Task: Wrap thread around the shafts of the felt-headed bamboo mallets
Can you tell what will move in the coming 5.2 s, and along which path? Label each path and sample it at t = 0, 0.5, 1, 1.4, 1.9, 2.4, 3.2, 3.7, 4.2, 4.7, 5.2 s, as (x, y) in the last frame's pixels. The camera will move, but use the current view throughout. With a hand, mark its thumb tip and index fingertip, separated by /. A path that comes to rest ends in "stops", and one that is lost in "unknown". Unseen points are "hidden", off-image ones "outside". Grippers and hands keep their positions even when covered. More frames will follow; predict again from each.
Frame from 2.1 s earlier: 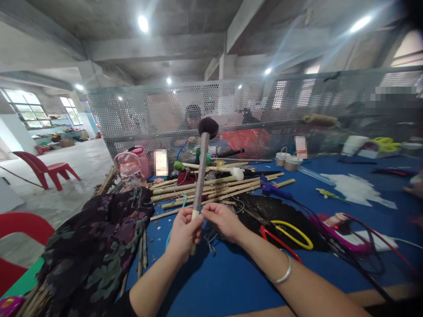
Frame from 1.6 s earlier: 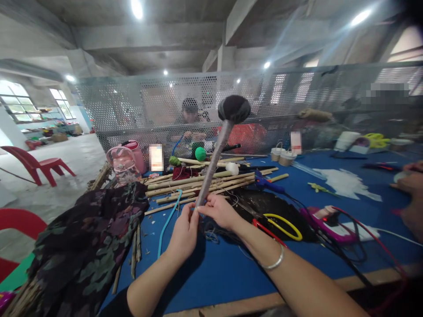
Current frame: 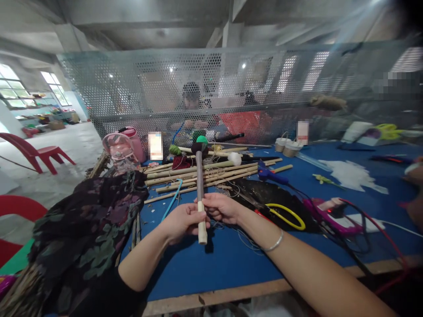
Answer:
felt-headed bamboo mallet with grey-wrapped shaft: (200, 186) (209, 178) (201, 184) stops

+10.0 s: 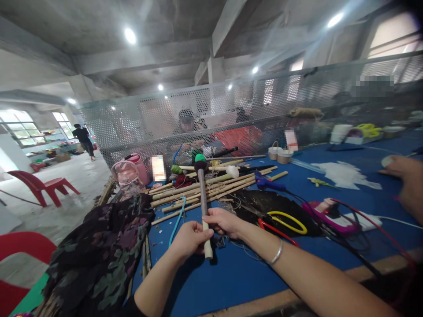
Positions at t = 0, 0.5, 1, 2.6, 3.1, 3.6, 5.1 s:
felt-headed bamboo mallet with grey-wrapped shaft: (204, 199) (204, 199) (205, 199) (196, 202) (179, 199) (183, 201) (195, 202)
thin grey thread: (242, 248) (242, 248) (242, 248) (231, 246) (234, 255) (236, 264) (236, 264)
left hand: (217, 229)/(205, 233) (216, 227)/(207, 233) (216, 229)/(209, 235) (197, 214)/(199, 220) (185, 209)/(185, 217) (186, 213)/(187, 218) (192, 209)/(205, 218)
right hand: (201, 217)/(207, 219) (201, 216)/(207, 220) (201, 217)/(207, 221) (202, 230)/(203, 226) unknown

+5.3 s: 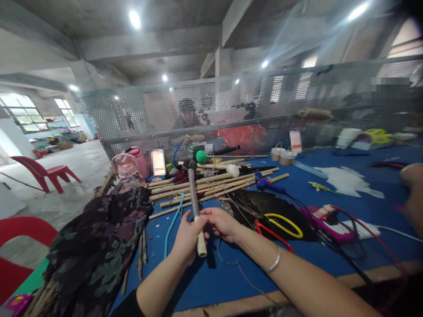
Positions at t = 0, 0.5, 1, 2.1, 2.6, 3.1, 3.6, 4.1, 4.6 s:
felt-headed bamboo mallet with grey-wrapped shaft: (194, 199) (194, 208) (199, 220) (203, 216) (203, 215) (205, 215) (204, 215) (210, 216) (208, 214)
thin grey thread: (231, 262) (233, 268) (242, 277) (246, 282) (247, 282) (249, 283) (247, 285) stops
left hand: (206, 212)/(197, 210) (204, 236)/(189, 222) (205, 264)/(200, 267) (209, 257)/(201, 257) (209, 255)/(205, 255) (212, 259)/(208, 260) (211, 257)/(208, 259) (205, 255)/(204, 253) (205, 255)/(207, 269)
right hand: (198, 219)/(198, 218) (195, 236)/(196, 237) (195, 249)/(199, 251) (201, 241)/(205, 241) (202, 238)/(205, 239) (202, 237)/(208, 238) stops

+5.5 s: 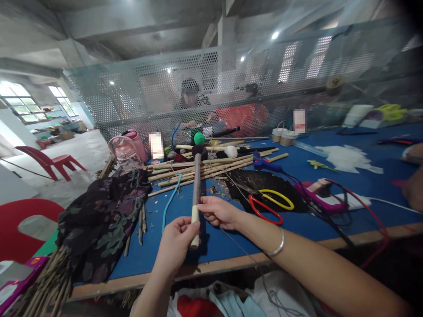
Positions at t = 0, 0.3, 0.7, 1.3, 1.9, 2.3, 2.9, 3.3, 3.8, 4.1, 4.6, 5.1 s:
felt-headed bamboo mallet with grey-wrapped shaft: (196, 188) (197, 190) (197, 189) (193, 176) stops
thin grey thread: (239, 247) (239, 249) (240, 249) (238, 240) (237, 232) (235, 230) stops
left hand: (202, 221)/(199, 225) (199, 220)/(202, 226) (189, 185)/(186, 188) (196, 177)/(194, 190) (206, 195)/(200, 198) (205, 193)/(198, 197) (206, 194)/(196, 200) (207, 196)/(198, 203) (206, 196)/(196, 203) (205, 193)/(199, 202) (208, 200)/(204, 205) (206, 199)/(202, 205)
right hand: (196, 207)/(200, 207) (196, 207)/(199, 208) (195, 209)/(199, 207) (196, 199)/(201, 198) (196, 189)/(201, 190) stops

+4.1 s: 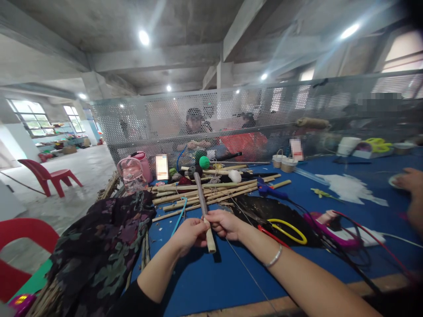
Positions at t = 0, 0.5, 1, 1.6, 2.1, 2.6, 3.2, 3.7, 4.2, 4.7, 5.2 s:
felt-headed bamboo mallet with grey-wrapped shaft: (202, 198) (204, 199) (201, 199) (204, 200) (203, 199) (204, 200) (203, 200) (202, 201) (202, 203) (199, 207) (199, 207)
thin grey thread: (246, 267) (246, 266) (245, 266) (246, 269) (245, 270) (246, 271) (247, 273) (247, 275) (249, 276) (238, 279) (238, 279)
light blue plastic strip: (179, 217) (179, 217) (179, 217) (179, 217) (179, 217) (179, 217) (179, 217) (179, 217) (174, 234) (177, 244) (189, 269)
left hand: (214, 222)/(208, 232) (217, 231)/(213, 236) (215, 229)/(210, 235) (216, 231)/(210, 237) (215, 230)/(209, 234) (216, 232)/(213, 236) (214, 227)/(208, 234) (213, 227)/(209, 232) (182, 213)/(179, 218) (178, 224)/(178, 224) (204, 293)/(201, 287)
right hand: (203, 217)/(208, 220) (203, 217)/(207, 220) (203, 219)/(209, 220) (201, 220)/(207, 223) (202, 220)/(207, 222) (201, 221)/(207, 223) (203, 222)/(208, 223) (202, 220)/(208, 223) (203, 222)/(207, 215) (212, 221)/(204, 207) outside

